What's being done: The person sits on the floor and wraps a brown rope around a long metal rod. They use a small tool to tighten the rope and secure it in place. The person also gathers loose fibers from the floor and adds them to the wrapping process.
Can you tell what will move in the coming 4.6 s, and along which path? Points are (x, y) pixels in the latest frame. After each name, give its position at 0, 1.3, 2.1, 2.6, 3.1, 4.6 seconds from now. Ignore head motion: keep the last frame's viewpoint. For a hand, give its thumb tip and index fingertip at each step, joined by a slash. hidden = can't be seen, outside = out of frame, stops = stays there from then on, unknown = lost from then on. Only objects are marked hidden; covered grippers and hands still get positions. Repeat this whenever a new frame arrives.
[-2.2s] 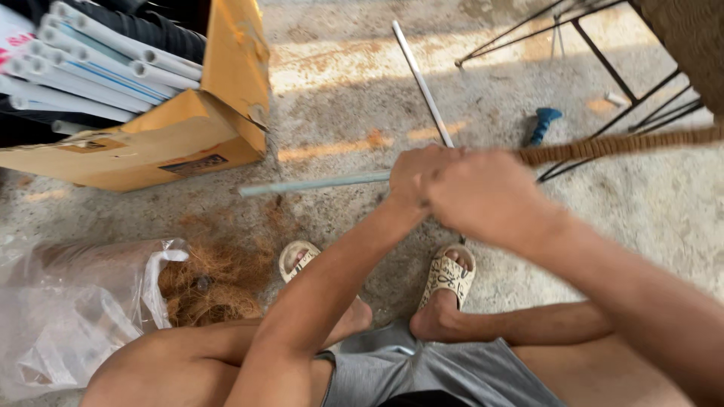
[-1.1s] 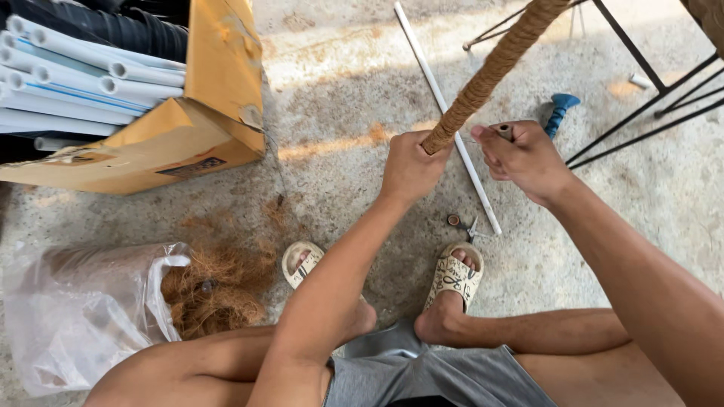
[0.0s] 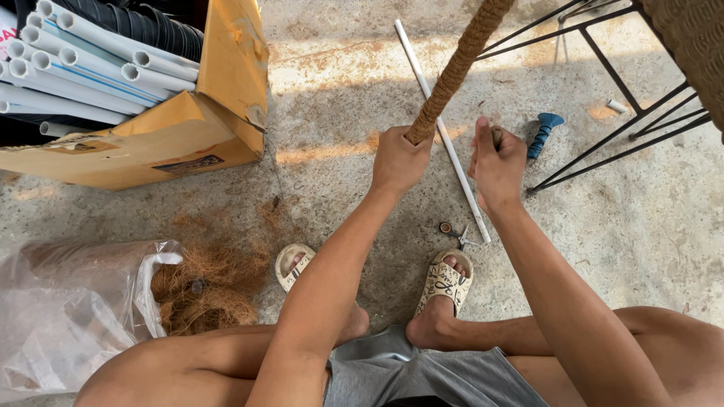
rod wrapped in brown coconut fiber: (437, 103) (501, 217) (423, 101) (454, 98) (502, 236) (394, 71)
small spool of black thread: (497, 137) (497, 181) (461, 143) (430, 183) (486, 176) (466, 127)
left hand: (434, 129)/(421, 160) (474, 230)/(477, 216) (428, 144)/(410, 174) (432, 112)/(428, 132) (477, 212)/(459, 222) (399, 102)/(393, 131)
right hand: (481, 121)/(482, 155) (472, 186)/(486, 209) (445, 134)/(448, 165) (427, 174)/(432, 171) (466, 195)/(508, 191) (450, 117)/(456, 144)

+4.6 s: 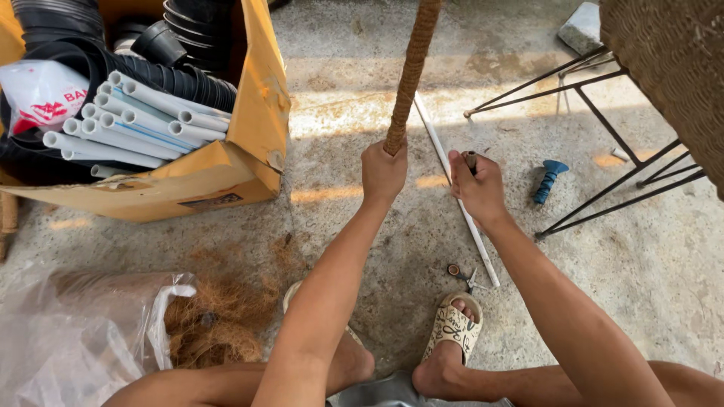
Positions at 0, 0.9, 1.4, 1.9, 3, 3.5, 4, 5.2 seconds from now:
rod wrapped in brown coconut fiber: (403, 107) (423, 80) (509, 214) (509, 267) (429, 136) (441, 120) (510, 257) (411, 123)
small spool of black thread: (469, 161) (452, 186) (482, 160) (518, 195) (487, 165) (468, 208) (492, 185) (434, 154)
left hand: (407, 135)/(400, 162) (402, 131)/(399, 141) (467, 193)/(454, 200) (488, 235)/(470, 239) (437, 156)/(422, 187) (438, 138)/(433, 157) (477, 228)/(466, 230) (387, 148)/(423, 152)
right hand: (454, 151)/(460, 176) (437, 176)/(441, 184) (473, 170)/(496, 176) (494, 202)/(530, 223) (471, 157)/(477, 183) (450, 188)/(469, 212) (486, 197)/(494, 194) (419, 153)/(417, 161)

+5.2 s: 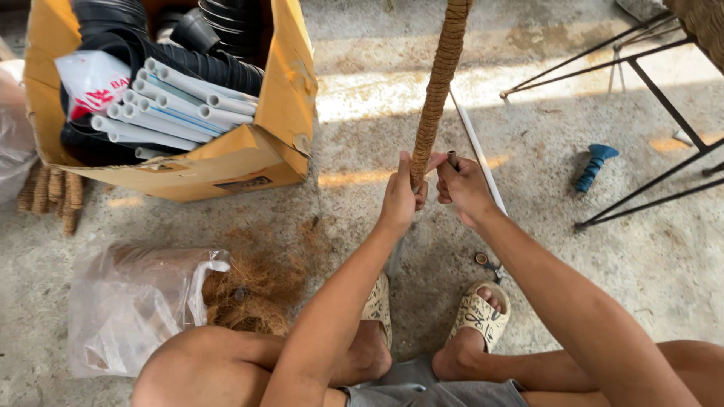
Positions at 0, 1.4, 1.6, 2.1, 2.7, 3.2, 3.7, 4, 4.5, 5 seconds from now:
rod wrapped in brown coconut fiber: (428, 130) (430, 104) (431, 100) (440, 91) (443, 89) (438, 88) (435, 96) (431, 97) (430, 101) (382, 129)
small spool of black thread: (454, 161) (436, 128) (434, 121) (428, 126) (427, 124) (422, 121) (404, 131) (404, 131) (403, 157) (382, 186)
left hand: (401, 156)/(441, 159) (415, 127)/(413, 115) (419, 128)/(414, 119) (435, 129)/(423, 112) (437, 122)/(429, 116) (429, 121)/(419, 137) (416, 125)/(420, 156) (421, 126)/(419, 158) (418, 157)/(413, 190) (395, 189)/(390, 196)
right hand: (438, 160)/(435, 169) (435, 123)/(431, 136) (438, 113)/(442, 119) (430, 107)/(439, 119) (433, 95)/(436, 119) (425, 95)/(424, 114) (424, 94)/(423, 113) (420, 93)/(420, 114) (415, 100)/(418, 120) (409, 166)/(412, 149)

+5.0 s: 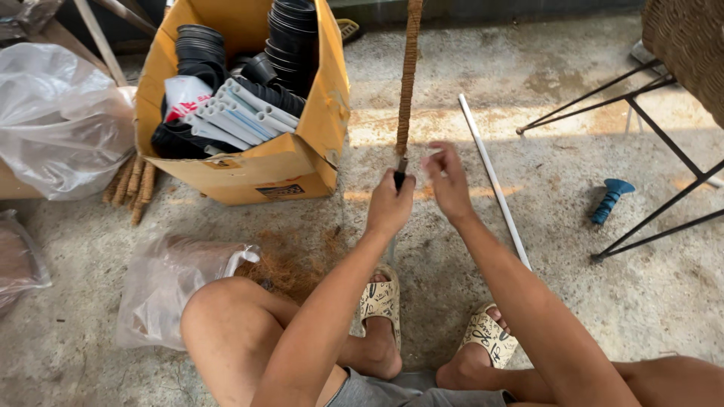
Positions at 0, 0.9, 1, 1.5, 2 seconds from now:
rod wrapped in brown coconut fiber: (404, 124) (335, 137) (336, 137) (358, 127) (366, 127)
small spool of black thread: (400, 174) (345, 235) (364, 232) (484, 224) (457, 278)
left hand: (412, 177)/(407, 185) (365, 128)/(338, 135) (354, 126)/(355, 143) (375, 114)/(375, 142) (380, 111)/(383, 143)
right hand: (425, 158)/(429, 146) (334, 238)/(341, 237) (349, 234)/(362, 234) (460, 222)/(481, 236) (454, 297)/(458, 287)

